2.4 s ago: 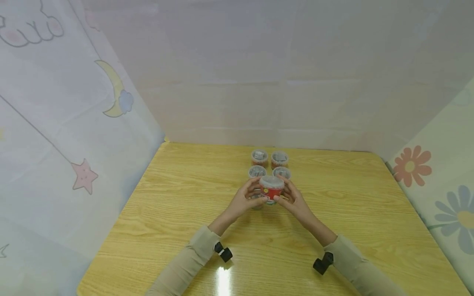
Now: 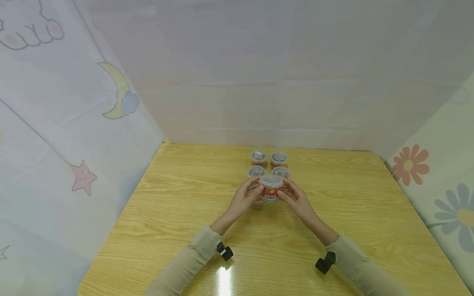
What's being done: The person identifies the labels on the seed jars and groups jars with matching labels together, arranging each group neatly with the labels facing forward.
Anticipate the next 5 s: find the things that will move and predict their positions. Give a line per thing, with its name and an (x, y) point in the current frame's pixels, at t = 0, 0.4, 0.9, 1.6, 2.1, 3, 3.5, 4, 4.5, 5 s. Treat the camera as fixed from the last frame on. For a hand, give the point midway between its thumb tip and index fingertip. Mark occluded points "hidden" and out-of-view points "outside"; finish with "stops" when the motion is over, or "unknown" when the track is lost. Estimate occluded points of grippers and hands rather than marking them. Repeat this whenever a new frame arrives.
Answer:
clear seed jar with red label: (271, 188) (274, 189) (278, 190) (283, 191) (285, 193) (286, 195) stops
left hand: (265, 183) (269, 183) (274, 185) (280, 190) (282, 192) (285, 194) (286, 196) stops
right hand: (285, 185) (288, 185) (292, 187) (298, 189) (300, 191) (301, 193) (300, 196) (300, 198) stops

